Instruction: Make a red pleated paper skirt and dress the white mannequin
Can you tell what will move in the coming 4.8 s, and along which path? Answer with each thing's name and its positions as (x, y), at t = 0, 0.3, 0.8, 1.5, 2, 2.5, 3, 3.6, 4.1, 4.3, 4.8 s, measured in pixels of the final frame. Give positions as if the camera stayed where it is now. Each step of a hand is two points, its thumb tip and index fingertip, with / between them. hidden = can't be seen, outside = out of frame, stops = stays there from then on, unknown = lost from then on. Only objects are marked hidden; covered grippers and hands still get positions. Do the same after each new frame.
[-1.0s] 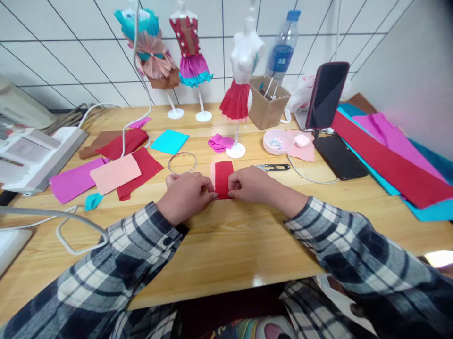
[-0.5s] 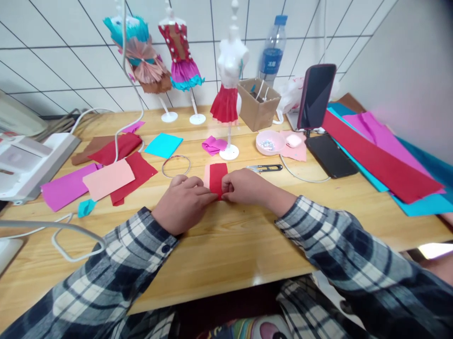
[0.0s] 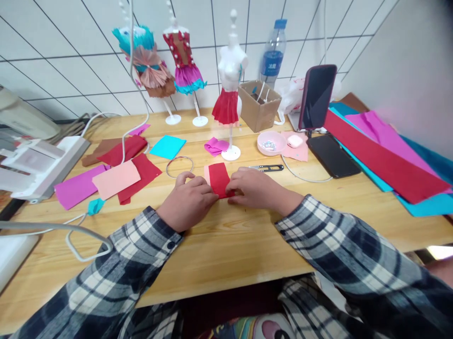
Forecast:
red and pink layered crepe paper: (217, 179) (217, 179) (221, 179) (226, 203) stops
left hand: (213, 197)/(216, 202) (218, 199)/(218, 198) (214, 190)/(214, 190) (214, 182)/(215, 184) (210, 185)/(216, 185) (212, 188)/(217, 190) (211, 181)/(218, 183) (214, 182)/(215, 184) (212, 183)/(214, 186) (213, 184)/(214, 188) (210, 191)/(216, 190)
right hand: (229, 200)/(230, 196) (229, 193)/(231, 194) (229, 187)/(225, 188) (228, 179)/(225, 180) (233, 178)/(227, 178) (243, 181)/(230, 186) (228, 180)/(224, 178) (227, 178)/(225, 179) (228, 180)/(228, 181) (233, 182)/(232, 185) (241, 186)/(225, 183)

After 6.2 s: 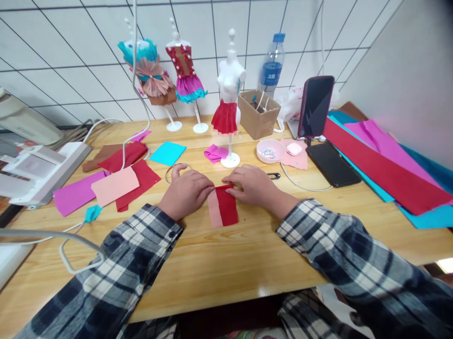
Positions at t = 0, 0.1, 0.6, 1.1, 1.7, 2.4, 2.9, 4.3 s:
thin roll of tape: (179, 175) (179, 175) (179, 175) (179, 175) (179, 175) (177, 175) (206, 181) (204, 201)
left hand: (213, 187)/(213, 191) (213, 187)/(213, 190) (216, 192)/(215, 187) (211, 186)/(212, 188) (212, 186)/(210, 188) (177, 185)/(175, 186) (204, 200)/(211, 192) (210, 205)/(212, 212)
right hand: (227, 190)/(225, 182) (227, 188)/(226, 185) (228, 186)/(226, 187) (228, 186)/(225, 184) (226, 184)/(224, 179) (246, 168)/(240, 165) (216, 197)/(213, 178) (220, 203)/(211, 205)

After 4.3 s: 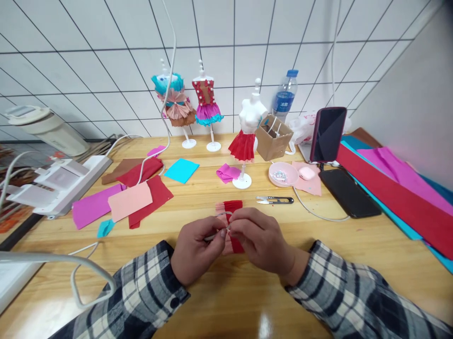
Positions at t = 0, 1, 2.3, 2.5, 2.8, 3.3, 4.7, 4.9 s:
thin roll of tape: (219, 226) (190, 194) stops
small white tape strip: hidden (230, 228) (230, 230) (227, 228) (226, 225) (226, 224) (231, 220) (232, 218)
left hand: (225, 231)/(227, 238) (232, 232)/(233, 233) (228, 235)/(229, 237) (226, 231)/(225, 237) (225, 225)/(224, 231) (226, 225)/(224, 234) (229, 227)/(228, 235) (232, 226)/(232, 229)
right hand: (237, 231)/(228, 233) (231, 226)/(234, 227) (232, 229)/(232, 233) (230, 230)/(228, 232) (231, 227)/(226, 226) (231, 224)/(228, 226) (231, 222)/(231, 225) (233, 218)/(233, 224)

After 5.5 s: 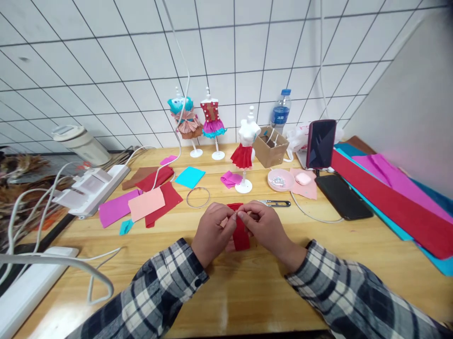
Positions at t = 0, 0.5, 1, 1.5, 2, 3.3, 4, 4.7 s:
small white tape strip: (236, 212) (236, 207) (240, 213) (247, 206) (283, 130) hidden hidden hidden
left hand: (235, 214)/(236, 220) (234, 213)/(239, 213) (236, 220)/(238, 222) (240, 231)/(243, 236) (238, 243)/(238, 248) (233, 221)/(246, 221) (234, 214)/(238, 212) (234, 217)/(239, 216)
right hand: (239, 212)/(237, 215) (244, 210)/(240, 205) (240, 215)/(239, 219) (249, 204)/(251, 207) (286, 126)/(285, 129) (246, 210)/(240, 212) (243, 212)/(237, 209) (249, 204)/(248, 205)

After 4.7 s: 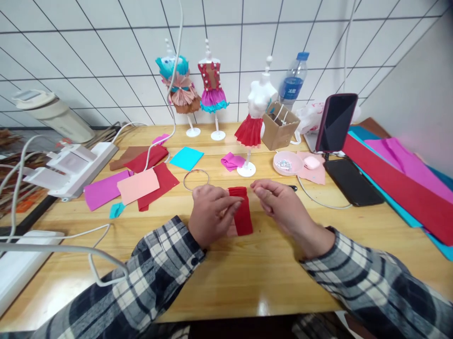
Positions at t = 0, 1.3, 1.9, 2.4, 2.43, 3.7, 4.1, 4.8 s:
left hand: (237, 203)/(241, 201) (239, 193)/(239, 195) (239, 191)/(238, 195) (240, 190)/(239, 191) (240, 190)/(239, 191) (242, 195)/(241, 192) (241, 194)/(238, 193) (245, 198)/(242, 198)
right hand: (255, 188)/(252, 189) (246, 194)/(243, 173) (247, 192)/(240, 191) (247, 193)/(239, 189) (247, 193)/(239, 189) (253, 194)/(240, 191) (252, 197)/(237, 193) (247, 196)/(244, 191)

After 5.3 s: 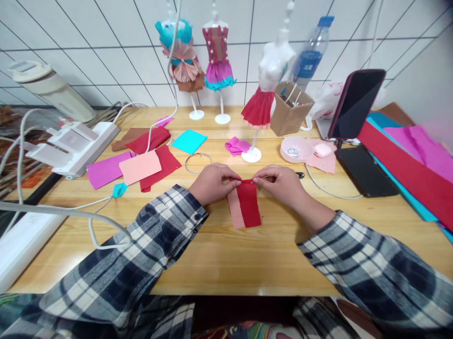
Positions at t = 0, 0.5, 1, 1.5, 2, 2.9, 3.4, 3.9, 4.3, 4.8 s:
red and pink layered crepe paper: (244, 204) (245, 204) (242, 200) (244, 202) (244, 202) (244, 204) (244, 202) (243, 199) (238, 173) (241, 177)
left hand: (240, 183)/(241, 183) (240, 183)/(240, 183) (235, 182)/(235, 184) (232, 182)/(235, 183) (233, 183)/(237, 185) (233, 191)/(234, 192) (242, 185)/(240, 182) (244, 191)/(243, 181) (217, 159)/(220, 157) (239, 198)/(236, 193)

